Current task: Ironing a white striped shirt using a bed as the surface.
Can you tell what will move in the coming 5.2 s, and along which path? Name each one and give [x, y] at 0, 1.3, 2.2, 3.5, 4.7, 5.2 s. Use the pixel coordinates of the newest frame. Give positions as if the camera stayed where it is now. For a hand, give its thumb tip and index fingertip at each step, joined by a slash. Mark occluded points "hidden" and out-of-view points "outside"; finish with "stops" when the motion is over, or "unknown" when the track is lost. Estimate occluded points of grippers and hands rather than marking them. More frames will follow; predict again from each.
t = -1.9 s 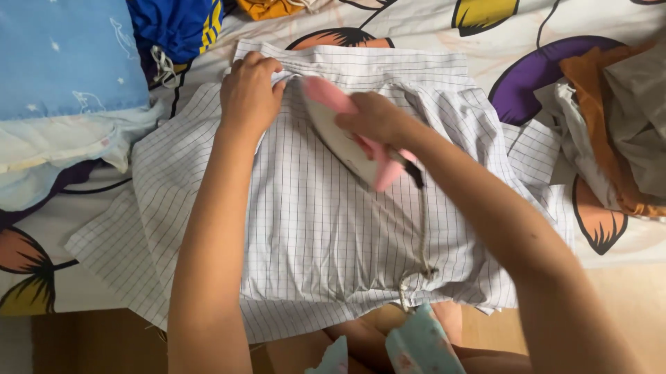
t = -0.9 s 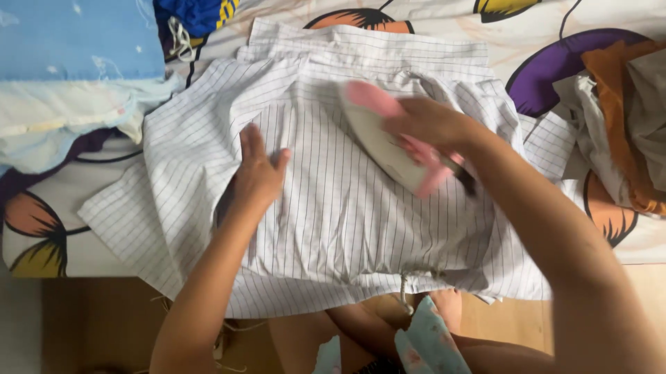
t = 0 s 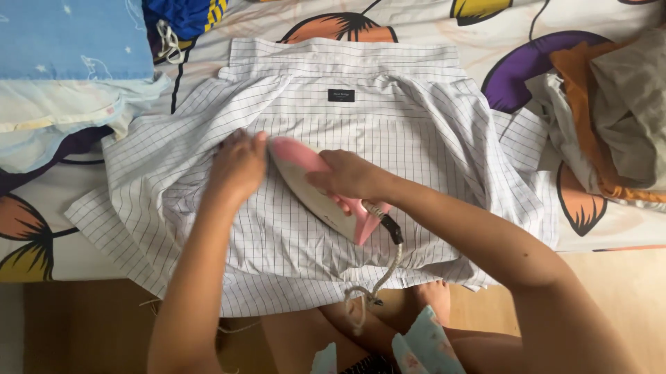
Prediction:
pink and white iron: [325, 189] [513, 138] [482, 152] [424, 117] outside [617, 161]
white striped shirt: [317, 182] [362, 189] [359, 176] [334, 170] [314, 168] [305, 177]
left hand: [265, 136]/[251, 132] [506, 52]/[514, 44] [400, 35]/[391, 32] [308, 103]/[282, 77] [221, 78]/[164, 52] [228, 134]/[154, 92]
right hand: [310, 180]/[322, 183] [472, 125]/[465, 138] [456, 144]/[454, 145] [401, 105]/[403, 108] [569, 192]/[586, 177] [533, 177]/[562, 153]

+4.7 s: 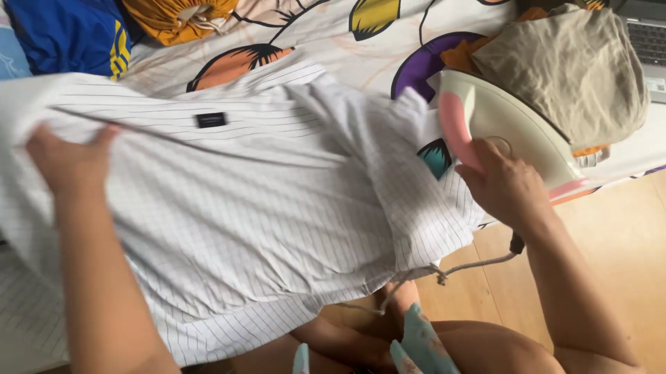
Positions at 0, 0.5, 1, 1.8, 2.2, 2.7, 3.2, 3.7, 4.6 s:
pink and white iron: [505, 133] [485, 136] [460, 158] stops
white striped shirt: [239, 203] [225, 215] [199, 229] [248, 188] [256, 155] [265, 181] [247, 176] [245, 178] [249, 187]
left hand: [112, 138]/[35, 126] [129, 195]/[23, 175] [109, 265]/[45, 267] [8, 197]/outside [55, 58]/[16, 40] [191, 159]/[158, 142] [113, 116]/[82, 102] [229, 318]/[237, 263] [197, 261]/[199, 251]
right hand: [461, 172]/[471, 154] [439, 161]/[456, 134] [262, 197]/[258, 183] [320, 56]/[350, 31] outside [300, 101]/[328, 108] [278, 102]/[281, 75] [384, 248]/[361, 213] [360, 214]/[359, 206]

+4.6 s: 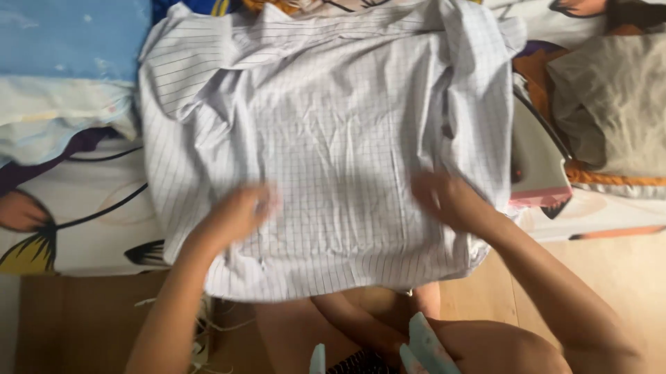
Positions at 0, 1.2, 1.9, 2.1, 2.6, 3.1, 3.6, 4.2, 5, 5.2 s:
pink and white iron: [537, 154] [537, 154] [544, 138] [548, 144] outside [491, 169] [273, 207] [202, 154] [257, 168] [229, 149]
white striped shirt: [328, 151] [329, 148] [315, 147] [311, 144] [319, 147] [317, 151] [332, 138] [329, 141] [354, 144] [347, 152]
left hand: [270, 206]/[271, 199] [419, 208]/[408, 171] [463, 159]/[447, 161] [463, 154]/[450, 149] [503, 157]/[497, 150] [318, 162]/[321, 151] [208, 106]/[207, 91] [164, 70]/[169, 71] [213, 68]/[210, 48] [206, 58]/[201, 41]
right hand: [420, 195]/[420, 188] [468, 192]/[458, 169] [490, 177]/[495, 150] [494, 165]/[506, 150] [665, 246]/outside [513, 201]/[508, 187] [280, 190]/[282, 170] [201, 141]/[207, 110] [267, 160]/[273, 130] [236, 142]/[242, 114]

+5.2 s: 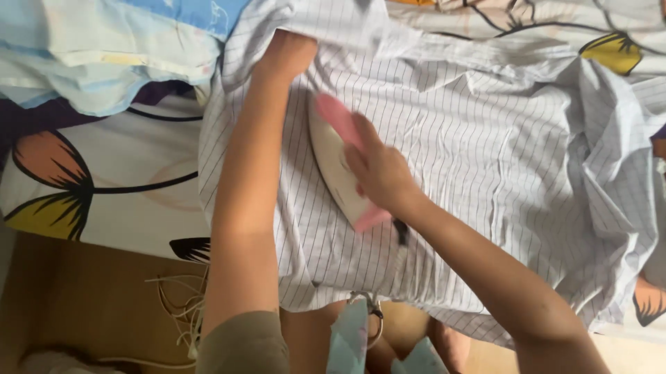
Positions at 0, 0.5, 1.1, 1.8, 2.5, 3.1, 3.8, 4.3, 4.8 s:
pink and white iron: [348, 161] [324, 120] [437, 202] [387, 223] [335, 208] [436, 169] [426, 185] [400, 138] [517, 227]
white striped shirt: [432, 177] [428, 179] [417, 173] [416, 169] [403, 169] [375, 179] [370, 164] [380, 170] [375, 166]
left hand: [314, 30]/[313, 9] [280, 66]/[278, 57] [247, 173]/[225, 156] [236, 151]/[231, 127] [101, 170]/[75, 140] [360, 190]/[335, 151] [346, 64]/[348, 48] [368, 67]/[360, 47] [406, 166]/[402, 127]
right hand: [347, 150]/[356, 116] [318, 90]/[326, 61] [454, 192]/[445, 158] [389, 219]/[388, 175] [330, 195]/[317, 159] [429, 164]/[432, 151] [418, 169]/[413, 174] [385, 107]/[387, 118] [521, 207]/[511, 210]

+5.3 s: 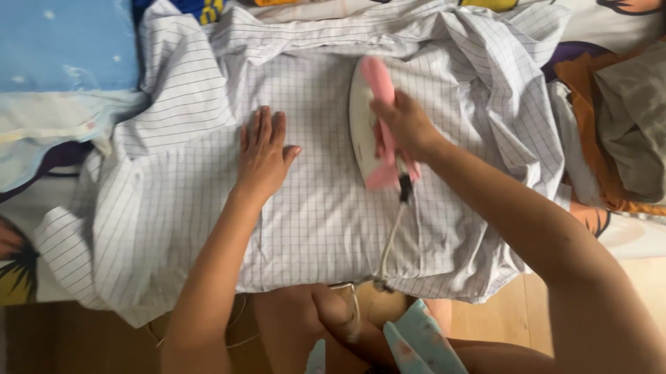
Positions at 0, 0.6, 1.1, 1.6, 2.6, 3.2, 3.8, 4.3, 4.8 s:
pink and white iron: [379, 123] [389, 232] [327, 103] [302, 178] [523, 235] [582, 187] [613, 225] [464, 258] [446, 182]
white striped shirt: [312, 166] [312, 166] [312, 166] [312, 166] [307, 157] [294, 161] [302, 165] [299, 166] [305, 166]
left hand: [301, 148]/[281, 113] [301, 147]/[282, 114] [257, 154]/[238, 124] [238, 143]/[220, 114] [247, 139]/[243, 141] [439, 295]/[454, 250] [448, 315]/[454, 289] [324, 241]/[303, 220] [405, 119]/[379, 79]
right hand: [374, 103]/[377, 112] [386, 217]/[392, 227] [317, 81]/[324, 87] [290, 161]/[299, 167] [551, 232]/[537, 239] [633, 200]/[606, 201] outside/[644, 232] [474, 249]/[466, 241] [443, 170]/[438, 175]

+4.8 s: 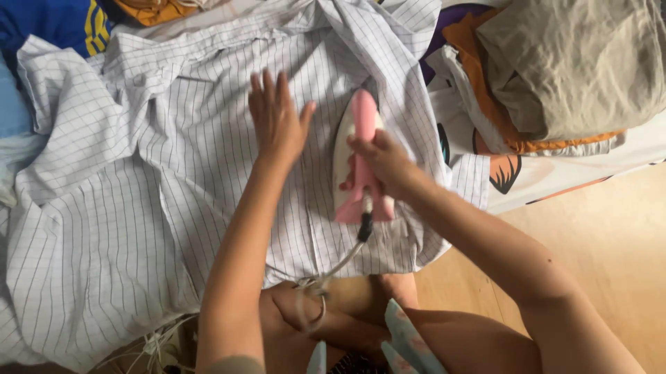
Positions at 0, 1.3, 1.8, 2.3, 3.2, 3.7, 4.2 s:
pink and white iron: [362, 158] [371, 195] [357, 159] [331, 171] [351, 163] [370, 129] [348, 213]
left hand: [316, 110]/[281, 79] [265, 108]/[262, 94] [258, 120]/[249, 111] [245, 110]/[242, 107] [299, 182]/[295, 155] [286, 219]/[256, 186] [283, 207]/[252, 182]
right hand: [354, 147]/[356, 153] [371, 186]/[388, 147] [354, 141]/[362, 103] [319, 157]/[329, 119] [344, 147]/[358, 111] [361, 109]/[370, 75] [345, 200]/[347, 161]

